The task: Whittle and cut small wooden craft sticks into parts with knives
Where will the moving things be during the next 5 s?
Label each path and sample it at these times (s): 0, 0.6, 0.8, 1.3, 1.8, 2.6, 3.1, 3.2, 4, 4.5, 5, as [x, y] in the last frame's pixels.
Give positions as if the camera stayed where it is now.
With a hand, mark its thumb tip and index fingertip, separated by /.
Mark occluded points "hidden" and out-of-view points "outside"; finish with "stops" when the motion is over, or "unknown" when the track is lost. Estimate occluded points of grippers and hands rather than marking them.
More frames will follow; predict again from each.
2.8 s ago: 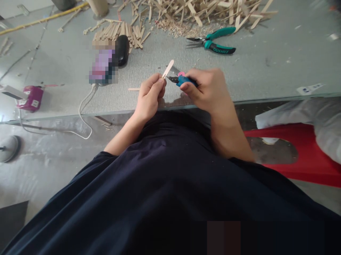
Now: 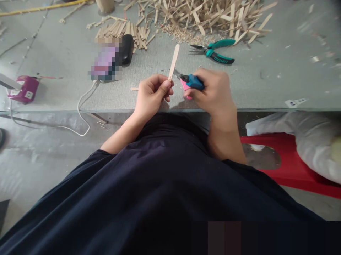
blue utility knife: [196, 83] [194, 89] [194, 90] [192, 92] [192, 90] [194, 90] [193, 89] [195, 88] [195, 87] stops
notched wooden craft stick: [173, 67] [179, 72] [180, 75] [179, 77] [177, 75] [181, 75] [181, 71] [177, 68] [181, 71] [182, 68] [183, 68]
left hand: [175, 76]/[171, 86] [177, 81]/[172, 92] [175, 85]/[173, 93] [175, 89]/[170, 97] [172, 85]/[167, 94] [175, 87]/[171, 95] [177, 81]/[171, 94] [175, 79]/[170, 92] [171, 79]/[170, 84] stops
right hand: [182, 91]/[189, 90] [184, 95]/[187, 96] [182, 95]/[193, 98] [179, 96]/[195, 96] [183, 95]/[194, 96] [180, 94]/[197, 97] [181, 95]/[197, 95] [184, 94]/[197, 95] [181, 90]/[193, 94] stops

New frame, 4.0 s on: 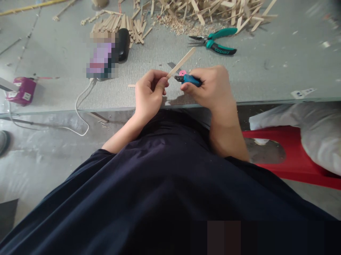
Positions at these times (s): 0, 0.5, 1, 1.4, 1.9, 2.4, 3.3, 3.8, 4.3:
notched wooden craft stick: [179, 65] [180, 62] [181, 62] [180, 64] [179, 68] [179, 66] [182, 76] [181, 84] [181, 72]
left hand: [169, 74]/[168, 79] [170, 73]/[168, 78] [169, 73]/[168, 77] [169, 73]/[168, 79] [166, 72]/[167, 78] [164, 67]/[165, 75] [173, 72]/[170, 81] [173, 74]/[170, 83] [167, 70]/[166, 76]
right hand: [179, 85]/[193, 89] [181, 82]/[193, 89] [183, 82]/[191, 91] [183, 84]/[195, 90] [175, 84]/[189, 89] [181, 80]/[189, 90] [184, 86]/[184, 92] [184, 88]/[189, 93] unknown

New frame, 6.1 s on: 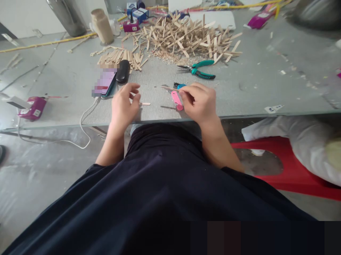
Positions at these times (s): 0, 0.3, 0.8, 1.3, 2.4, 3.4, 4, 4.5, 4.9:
notched wooden craft stick: [172, 89] [173, 89] [169, 84] [167, 86] [169, 87] [161, 93] [160, 93] [156, 96] [156, 101]
slotted wooden craft stick: [141, 104] [140, 105] [158, 92] [158, 94] [158, 93] [152, 98] [153, 99] [155, 98] [156, 99]
left hand: [140, 97]/[142, 89] [134, 104]/[134, 105] [151, 96]/[155, 99] [153, 97]/[155, 102] [152, 99]/[150, 100] [150, 102]/[147, 100] [151, 101]/[146, 101] [156, 97]/[154, 101] [156, 100]/[155, 106]
right hand: [181, 92]/[177, 94] [179, 92]/[177, 96] [175, 92]/[171, 95] [174, 94]/[169, 95] [174, 95]/[169, 96] [163, 106]/[161, 99] [162, 107]/[160, 100] [162, 106]/[159, 102] [161, 110]/[156, 102]

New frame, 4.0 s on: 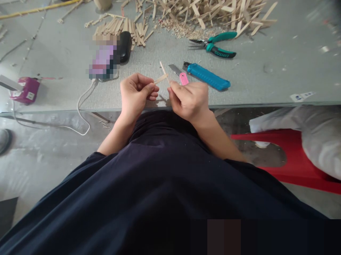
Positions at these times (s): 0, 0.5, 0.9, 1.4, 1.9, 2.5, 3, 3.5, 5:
notched wooden craft stick: [166, 74] [160, 78] [161, 84] [162, 86] [163, 84] [167, 85] [164, 86] [191, 65] [166, 83]
slotted wooden craft stick: [157, 81] [160, 79] [160, 82] [160, 81] [161, 82] [160, 89] [162, 84] [158, 80] [167, 83]
left hand: [155, 84]/[149, 83] [161, 79]/[158, 84] [161, 83]/[159, 90] [163, 82]/[159, 90] [165, 89]/[160, 90] [166, 87]/[162, 93] [165, 88]/[160, 96] [156, 85]/[155, 93] [166, 86]/[163, 94]
right hand: [168, 91]/[164, 83] [167, 90]/[163, 87] [165, 95]/[160, 86] [165, 95]/[160, 86] [168, 94]/[166, 92] [167, 95]/[167, 98] [166, 93]/[169, 98] [190, 71]/[186, 87] [167, 94]/[163, 89]

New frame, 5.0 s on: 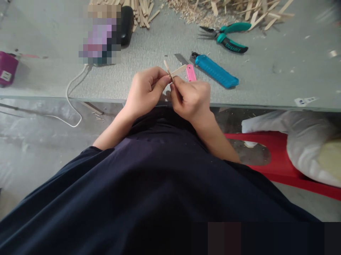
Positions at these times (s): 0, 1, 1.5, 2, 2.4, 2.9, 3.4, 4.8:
blue utility knife: [215, 71] [215, 71] [215, 71] [212, 66] [208, 66] [198, 79] [197, 81] [195, 83]
notched wooden craft stick: [170, 74] [224, 37] [177, 65] [175, 57] [169, 61] [177, 72] [177, 74] [177, 78]
slotted wooden craft stick: [174, 73] [153, 71] [146, 75] [139, 80] stops
left hand: [171, 78]/[167, 86] [154, 73]/[150, 81] [177, 73]/[178, 76] [179, 59]/[173, 70] [171, 58]/[165, 74] [176, 71]/[171, 86] [181, 74]/[171, 87] [176, 75]/[166, 91]
right hand: [170, 87]/[166, 81] [225, 46]/[210, 64] [174, 78]/[174, 89] [201, 67]/[203, 62] [197, 77]/[196, 65] [185, 90]/[184, 78] [181, 91]/[181, 79] [185, 92]/[184, 89]

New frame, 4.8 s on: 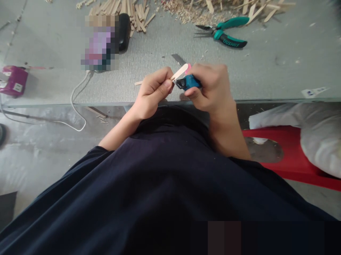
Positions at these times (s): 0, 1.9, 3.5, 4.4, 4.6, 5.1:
blue utility knife: [192, 82] [193, 80] [234, 68] stops
notched wooden craft stick: [174, 78] [176, 76] [169, 66] [172, 67] [174, 69] [173, 70]
left hand: [173, 76]/[165, 92] [176, 79]/[167, 93] [172, 76]/[161, 72] [173, 73]/[166, 76] stops

